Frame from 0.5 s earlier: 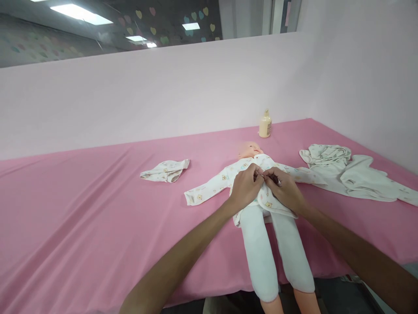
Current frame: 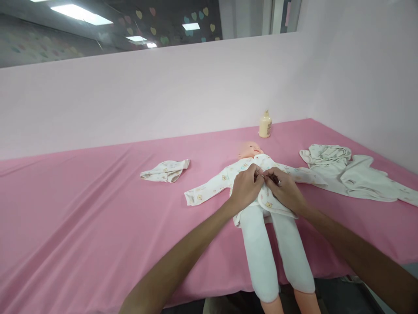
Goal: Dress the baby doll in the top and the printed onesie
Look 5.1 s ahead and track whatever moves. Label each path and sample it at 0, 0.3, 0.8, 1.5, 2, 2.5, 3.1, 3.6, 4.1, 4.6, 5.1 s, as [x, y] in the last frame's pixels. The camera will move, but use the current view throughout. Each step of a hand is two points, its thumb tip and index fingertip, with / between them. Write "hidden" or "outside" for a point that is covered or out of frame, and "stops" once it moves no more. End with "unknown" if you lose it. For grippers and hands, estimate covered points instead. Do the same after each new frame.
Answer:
left hand: [259, 179]/[262, 179] [259, 179]/[263, 179] [259, 179]/[263, 180] [259, 179]/[263, 182] [259, 179]/[263, 181] [259, 177]/[262, 175] [258, 179]/[259, 176] [258, 177]/[257, 171] [258, 177]/[257, 172] [259, 178]/[258, 174] [258, 176]/[254, 171]

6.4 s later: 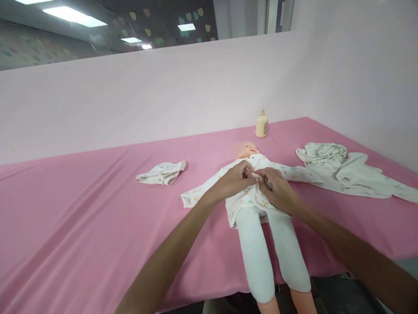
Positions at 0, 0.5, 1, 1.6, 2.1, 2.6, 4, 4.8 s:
white printed baby top: [255, 180] [253, 177] [252, 172] [251, 170] [251, 167] [251, 168] [253, 166] [253, 165]
baby doll with white cloth body: [261, 209] [261, 209] [261, 209] [261, 209] [261, 203] [261, 203] [259, 198] [261, 197]
left hand: [258, 179]/[254, 176] [237, 189]/[240, 188] [228, 178]/[229, 178] [227, 188]/[220, 184] [226, 180]/[221, 180] [227, 194]/[223, 187] [229, 182]/[225, 181] [227, 176]/[220, 176]
right hand: [261, 182]/[254, 176] [261, 178]/[259, 170] [267, 185]/[260, 182] [268, 171]/[279, 180] [271, 169]/[280, 177] [279, 186]/[286, 186] [279, 176]/[281, 182] [277, 170]/[277, 175]

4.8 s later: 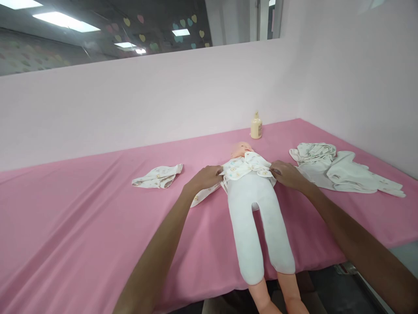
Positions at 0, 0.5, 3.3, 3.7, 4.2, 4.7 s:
white printed baby pants: [158, 177] [158, 177] [180, 201] [215, 234] [234, 192] [243, 189]
left hand: [222, 178]/[216, 177] [212, 169]/[210, 167] [140, 183]/[146, 187] [222, 207]/[220, 212] [196, 174]/[196, 175] [247, 147]/[252, 145]
right hand: [271, 170]/[271, 175] [271, 172]/[271, 175] [275, 168]/[268, 164] [226, 216]/[227, 212] [271, 159]/[288, 168] [261, 158]/[262, 139]

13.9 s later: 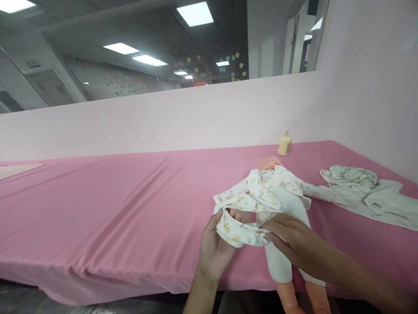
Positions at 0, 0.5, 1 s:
white printed baby pants: [243, 218] [221, 210] [238, 233]
left hand: [226, 211]/[230, 209] [201, 214]/[195, 207] [233, 240]/[235, 226]
right hand: [273, 232]/[260, 232] [285, 229]/[268, 218] [292, 263]/[265, 258]

